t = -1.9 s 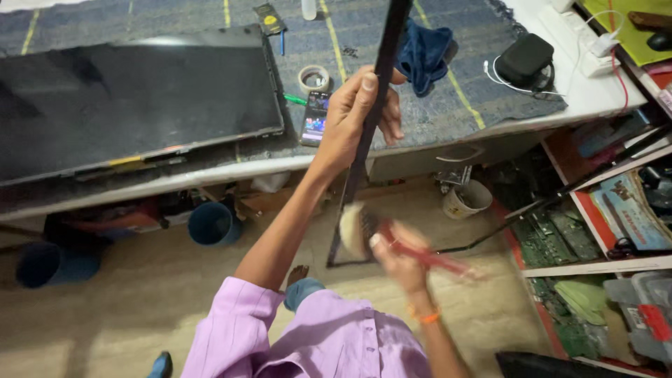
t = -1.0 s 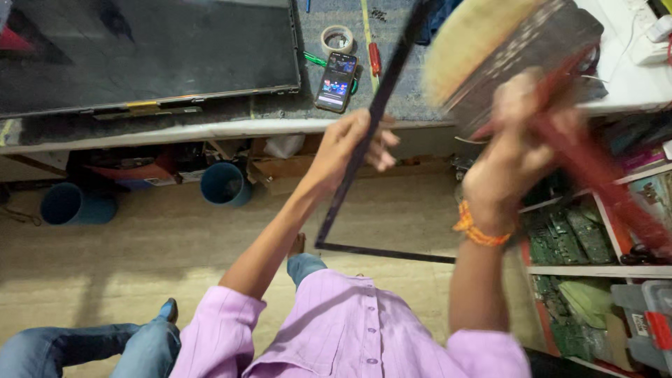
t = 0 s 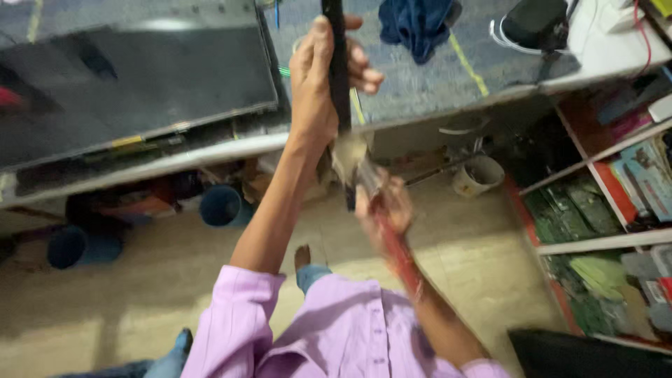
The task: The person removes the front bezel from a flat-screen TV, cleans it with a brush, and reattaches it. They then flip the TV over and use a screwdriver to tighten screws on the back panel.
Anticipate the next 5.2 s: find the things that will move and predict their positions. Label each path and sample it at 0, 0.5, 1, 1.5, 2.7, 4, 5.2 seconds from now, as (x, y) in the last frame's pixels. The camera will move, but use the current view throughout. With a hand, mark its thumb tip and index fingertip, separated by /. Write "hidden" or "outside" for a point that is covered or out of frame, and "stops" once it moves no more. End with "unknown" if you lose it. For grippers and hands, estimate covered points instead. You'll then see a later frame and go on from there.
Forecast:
black plastic TV bezel: (341, 105) (344, 112) (448, 125) (416, 120) (361, 167) (382, 80) (378, 41)
wide paintbrush with red handle: (378, 205) (367, 233) (417, 190) (502, 132) (422, 143) (480, 94) (479, 103)
left hand: (316, 38)/(353, 33) (324, 29)/(362, 24) (407, 86)/(428, 63) (376, 110)/(402, 110) (375, 32)/(414, 41) (329, 73)/(359, 71) (327, 32)/(364, 24)
right hand: (365, 189)/(373, 190) (355, 229)/(359, 205) (393, 185)/(398, 174) (496, 124)/(483, 115) (398, 162)/(400, 168) (459, 95)/(452, 85) (457, 124)/(454, 106)

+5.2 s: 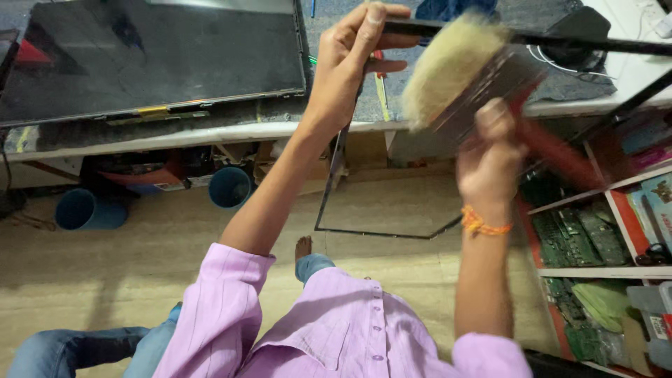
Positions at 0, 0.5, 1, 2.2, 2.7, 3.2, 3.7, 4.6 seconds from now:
black plastic TV bezel: (420, 29) (383, 92) (360, 93) (422, 113) (405, 94) (422, 93) (457, 80) (495, 103)
wide paintbrush with red handle: (506, 105) (441, 149) (383, 188) (550, 125) (470, 179) (495, 161) (338, 220) (457, 132)
left hand: (374, 14)/(407, 12) (366, 121)/(383, 132) (355, 29)/(397, 29) (325, 104)/(380, 112) (376, 87)/(394, 101) (357, 79)/(379, 93) (354, 44)/(378, 60) (338, 99)/(362, 98)

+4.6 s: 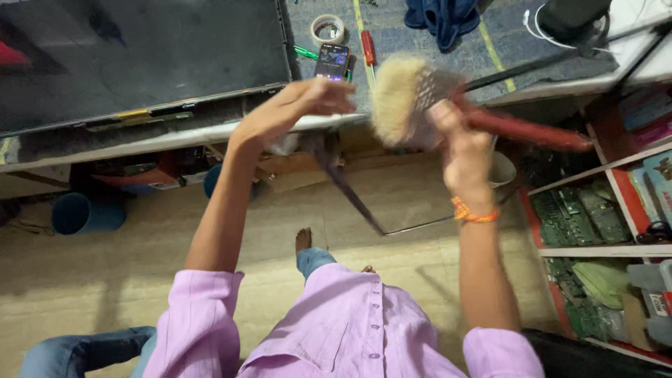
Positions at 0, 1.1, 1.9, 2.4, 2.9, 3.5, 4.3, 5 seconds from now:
black plastic TV bezel: (494, 80) (306, 145) (313, 157) (222, 193) (165, 308) (172, 338) outside (181, 332)
wide paintbrush with red handle: (457, 112) (548, 45) (357, 155) (506, 168) (451, 66) (425, 71) stops
left hand: (333, 86)/(357, 83) (297, 30)/(333, 13) outside (174, 74)/(201, 54) (111, 254)/(126, 222) (91, 338)/(108, 300) outside/(64, 336) (202, 326)/(178, 315)
right hand: (433, 121)/(432, 101) outside/(538, 5) (336, 141)/(345, 125) (492, 158)/(494, 150) (450, 59)/(447, 58) outside/(348, 345) outside (138, 307)/(131, 250)

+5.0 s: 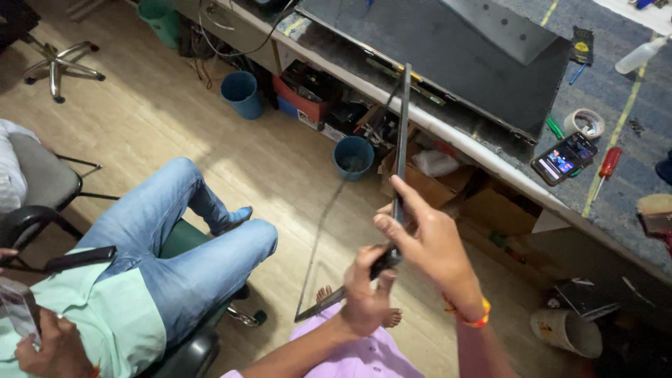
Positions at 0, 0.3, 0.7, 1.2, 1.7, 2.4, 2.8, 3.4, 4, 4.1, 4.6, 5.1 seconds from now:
black plastic TV bezel: (383, 262) (388, 192) (420, 243) (398, 208) (372, 126) (386, 119) (374, 154) (357, 200) (301, 186) (298, 184) (287, 176) (264, 156)
wide paintbrush with red handle: (659, 223) (659, 223) (659, 223) (659, 223) (659, 223) (659, 223) (671, 258) (606, 242) (545, 197) (557, 214) (561, 201) (425, 105)
left hand: (393, 270)/(382, 247) (416, 259)/(414, 242) (311, 228)/(296, 213) (228, 115)/(226, 117) (223, 32)/(222, 39) (257, 19)/(256, 27) unknown
right hand: (381, 222)/(396, 180) (397, 218)/(396, 173) (523, 275)/(531, 245) (657, 291)/(652, 284) (545, 171)/(554, 166) (588, 192)/(574, 187) (659, 241)/(653, 268) (586, 237)/(604, 242) (534, 185)/(545, 186) (557, 201)/(568, 208) (551, 186)/(571, 192) (413, 109)/(424, 98)

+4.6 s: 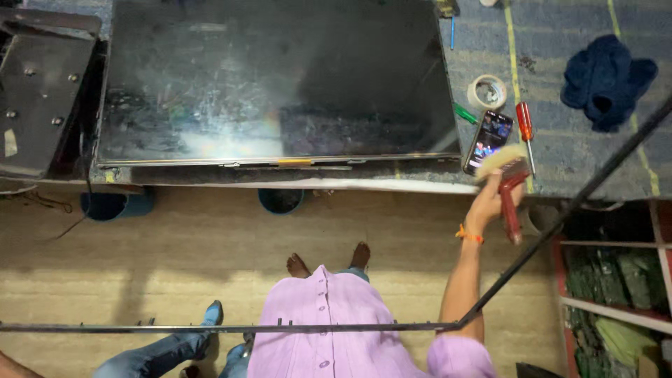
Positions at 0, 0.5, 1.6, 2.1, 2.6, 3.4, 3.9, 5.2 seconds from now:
black plastic TV bezel: (236, 329) (195, 332) hidden (263, 264) (279, 206) (285, 184) (290, 181) (303, 169)
wide paintbrush with red handle: (506, 186) (336, 178) (447, 193) (560, 146) stops
right hand: (489, 171)/(507, 166) (321, 181)/(324, 162) (433, 186)/(434, 188) (572, 130)/(562, 125) (469, 144)/(471, 132) (457, 144)/(463, 135) (455, 138)/(462, 129) (445, 122)/(454, 118)

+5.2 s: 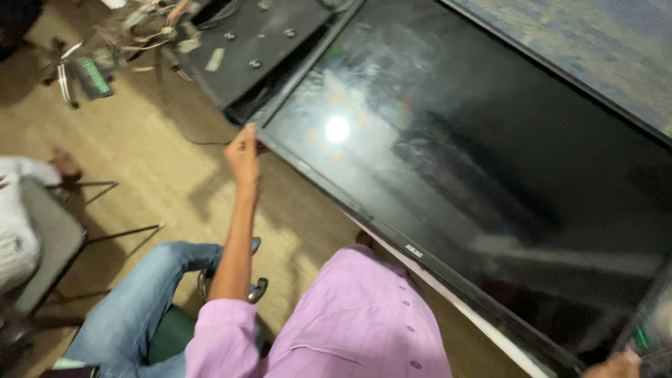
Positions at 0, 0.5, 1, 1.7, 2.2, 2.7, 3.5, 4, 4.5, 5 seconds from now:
black plastic TV bezel: (414, 252) (393, 245) (391, 241) (382, 236) (381, 236) (389, 239) (393, 240) (390, 238) (392, 238) (404, 241)
left hand: (250, 125)/(261, 127) (261, 104)/(257, 102) (257, 98)/(255, 99) (243, 100)/(254, 108) (238, 91)/(245, 106) (257, 78)/(245, 98) (281, 66)/(262, 97) (281, 62)/(270, 85) (304, 40)/(290, 73) (315, 38)/(300, 60)
right hand: (608, 322)/(623, 324) (594, 339)/(602, 339) (588, 332)/(593, 333) (587, 344)/(556, 357) (576, 359)/(559, 352) (622, 320)/(603, 320) (663, 244)/(639, 245) (655, 225)/(639, 236) (661, 218)/(639, 220) outside/(659, 224)

